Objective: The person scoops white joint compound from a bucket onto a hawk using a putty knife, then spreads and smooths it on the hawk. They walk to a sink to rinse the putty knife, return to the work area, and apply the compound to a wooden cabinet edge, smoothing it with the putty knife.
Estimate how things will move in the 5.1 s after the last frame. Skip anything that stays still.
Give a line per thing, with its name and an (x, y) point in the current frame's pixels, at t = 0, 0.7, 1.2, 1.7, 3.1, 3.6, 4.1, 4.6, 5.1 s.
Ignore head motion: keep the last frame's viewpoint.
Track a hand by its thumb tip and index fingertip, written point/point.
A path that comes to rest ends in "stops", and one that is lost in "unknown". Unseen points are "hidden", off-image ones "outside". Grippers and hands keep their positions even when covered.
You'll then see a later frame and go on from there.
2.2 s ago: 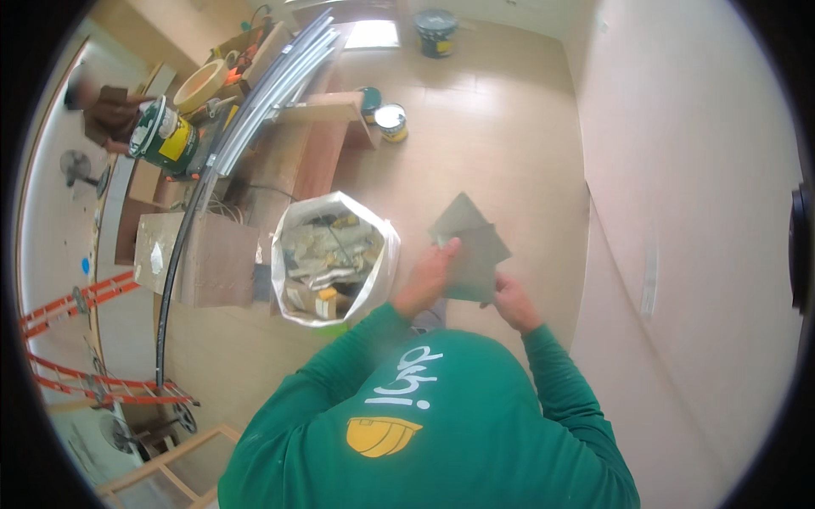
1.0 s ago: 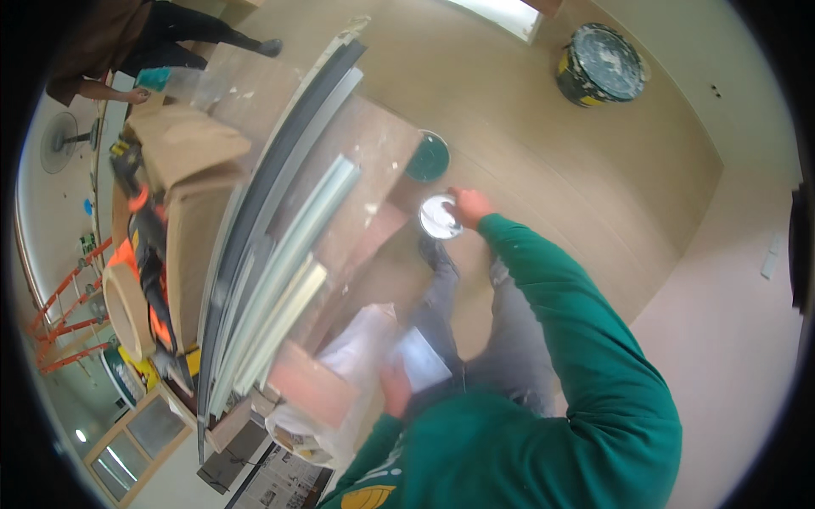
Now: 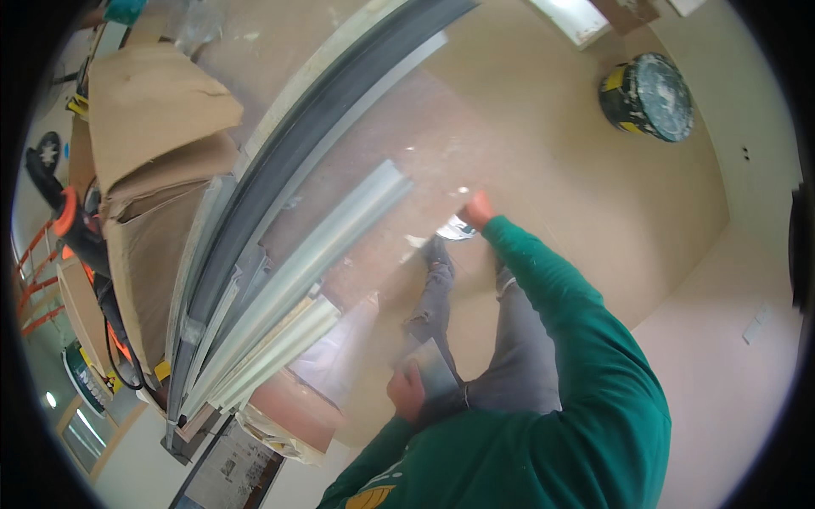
square metal scraper blade: (430, 369) (440, 364) (443, 370) (445, 362) (353, 474) (278, 465) (219, 423) (172, 378) (137, 342)
square metal scraper blade: hidden hidden hidden hidden (346, 478) (268, 465) (206, 416) (162, 350) (131, 312)
left hand: (413, 365)/(409, 370) (425, 359)/(419, 362) (432, 362)/(428, 371) (438, 355)/(433, 360) (352, 480)/(353, 476) (277, 472)/(276, 466) (215, 424)/(216, 420) (171, 380)/(171, 378) (134, 340)/(135, 339)
right hand: (440, 194)/(443, 179) (441, 209)/(443, 195) (458, 196)/(463, 185) (468, 215)/(476, 204) (348, 457)/(350, 442) (257, 453)/(271, 454) (203, 415)/(208, 414) (165, 355)/(167, 353) (132, 316)/(135, 311)

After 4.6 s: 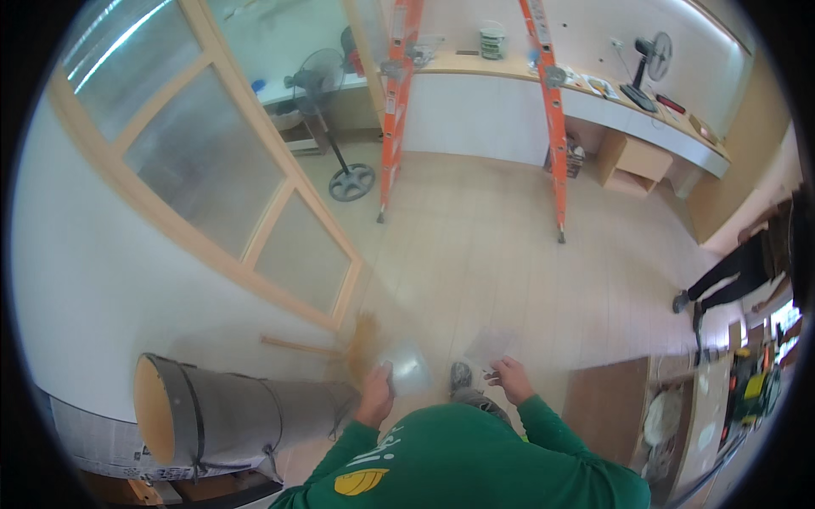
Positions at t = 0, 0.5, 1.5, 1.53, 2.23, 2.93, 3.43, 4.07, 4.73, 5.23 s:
square metal scraper blade: (405, 370) (382, 231) (337, 148) (333, 149) (290, 157) (213, 202) (184, 226) (169, 204) (140, 260) (142, 255)
square metal scraper blade: (490, 349) (462, 228) (379, 150) (375, 150) (274, 182) (207, 201) hidden hidden hidden hidden
small clear plastic bottle: hidden hidden hidden hidden hidden hidden (116, 227) (120, 272) (154, 231) (145, 239)
left hand: (386, 363)/(393, 362) (382, 222)/(389, 226) (333, 142)/(342, 143) (330, 144)/(339, 144) (282, 163)/(286, 160) (213, 203)/(209, 208) (177, 230)/(177, 237) (162, 212)/(169, 210) (129, 260)/(130, 269) (129, 258)/(131, 264)
right hand: (494, 361)/(491, 364) (463, 234)/(465, 237) (384, 138)/(386, 145) (380, 138)/(382, 145) (270, 175)/(274, 179) (210, 189)/(212, 196) (145, 216)/(145, 222) (123, 277)/(121, 276) (158, 248)/(165, 247) (158, 247)/(154, 250)

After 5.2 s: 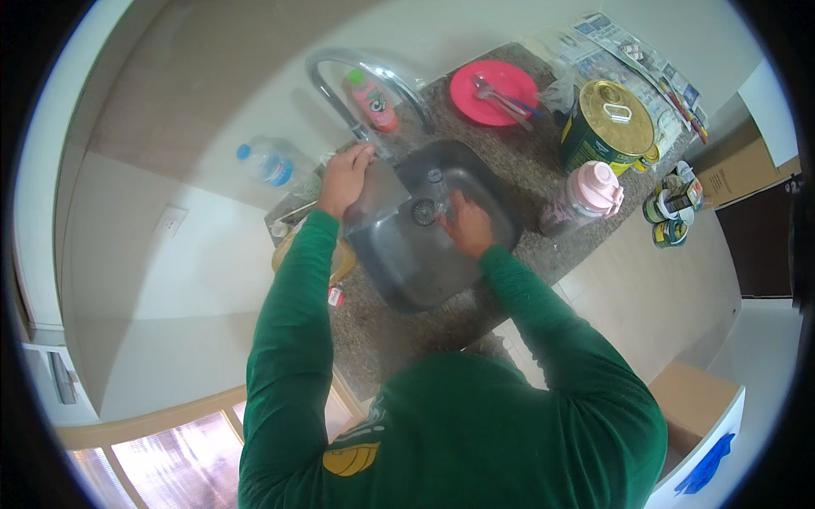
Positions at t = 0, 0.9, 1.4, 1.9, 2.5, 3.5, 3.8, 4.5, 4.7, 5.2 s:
square metal scraper blade: (377, 192) (381, 195) (389, 172) (389, 174) (391, 190) (385, 179) (378, 195) (387, 457) (399, 476) outside
small clear plastic bottle: (441, 196) (456, 202) (446, 248) (448, 244) (457, 201) (457, 202) (450, 219) (367, 361) (328, 398) outside
left hand: (369, 149)/(371, 147) (373, 152)/(373, 148) (378, 134)/(378, 134) (380, 132)/(378, 138) (386, 143)/(380, 152) (380, 140)/(379, 139) (367, 158)/(359, 150) (358, 449)/(363, 441) (375, 475)/(380, 467) outside
right hand: (439, 218)/(453, 195) (452, 217)/(465, 195) (443, 223)/(452, 240) (444, 219)/(454, 238) (458, 216)/(467, 192) (460, 220)/(467, 198) (454, 236)/(458, 208) (377, 356)/(367, 332) (340, 396)/(326, 378) (326, 508)/(313, 504)

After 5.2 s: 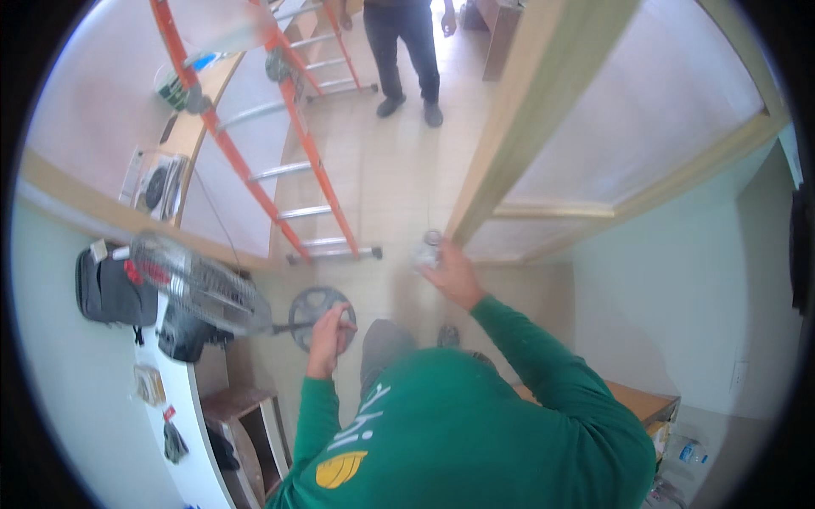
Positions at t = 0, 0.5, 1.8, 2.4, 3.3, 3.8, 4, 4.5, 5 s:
square metal scraper blade: (344, 331) (316, 274) (482, 24) outside outside outside stops
small clear plastic bottle: (429, 251) (398, 152) outside outside stops
left hand: (337, 308)/(349, 306) (309, 249)/(327, 253) (487, 18)/(490, 27) outside outside outside stops
right hand: (420, 264)/(430, 237) (386, 157)/(408, 148) outside outside outside outside outside outside outside

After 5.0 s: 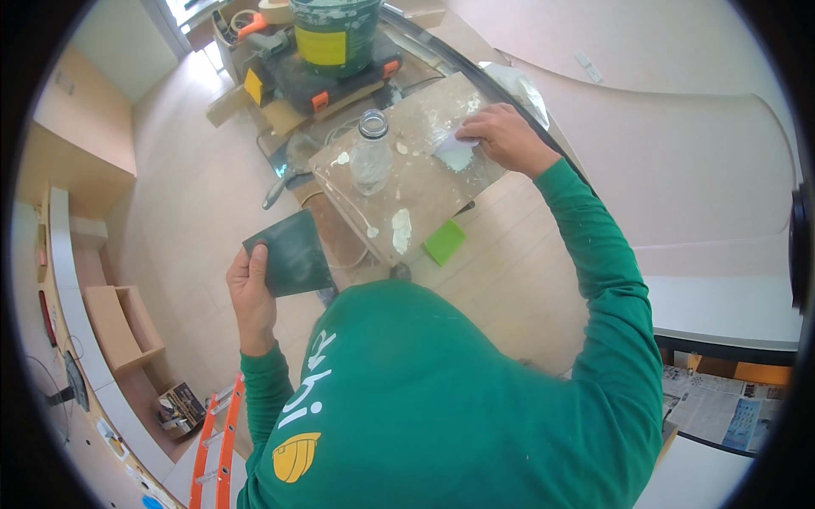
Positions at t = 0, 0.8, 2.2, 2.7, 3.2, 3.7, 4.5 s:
square metal scraper blade: (290, 255) (291, 235) (292, 233) (291, 235) (294, 233) (301, 235) (253, 237)
square metal scraper blade: (452, 139) (495, 167) (473, 134) (476, 117) (464, 126) (477, 129) (463, 130)
left hand: (257, 247)/(270, 236) (260, 225)/(275, 215) (263, 221)/(277, 215) (260, 227)/(274, 219) (264, 222)/(278, 215) (272, 221)/(287, 214) (237, 209)/(267, 231)
right hand: (483, 134)/(463, 135) (507, 159)/(497, 161) (486, 140)/(484, 139) (487, 126)/(487, 122) (474, 139)/(476, 132) (490, 128)/(482, 125) (484, 141)/(482, 132)

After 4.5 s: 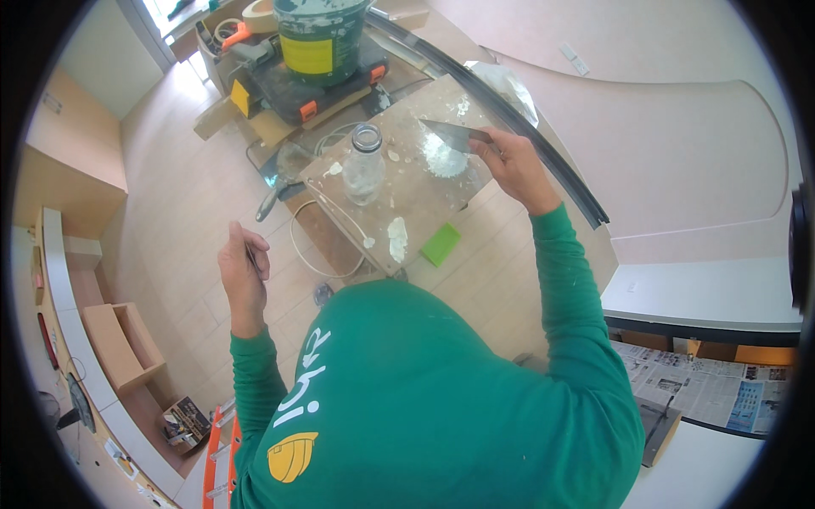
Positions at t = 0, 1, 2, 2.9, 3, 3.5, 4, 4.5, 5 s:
square metal scraper blade: (250, 253) (361, 212) stops
square metal scraper blade: (455, 135) (515, 149) (529, 184) (523, 190) stops
small clear plastic bottle: (364, 165) (376, 143) (408, 144) stops
left hand: (232, 226)/(263, 246) (394, 176)/(373, 138) (397, 172)/(388, 141) stops
right hand: (476, 145)/(474, 136) (524, 159)/(519, 150) (538, 194)/(528, 182) (532, 200)/(523, 188) stops

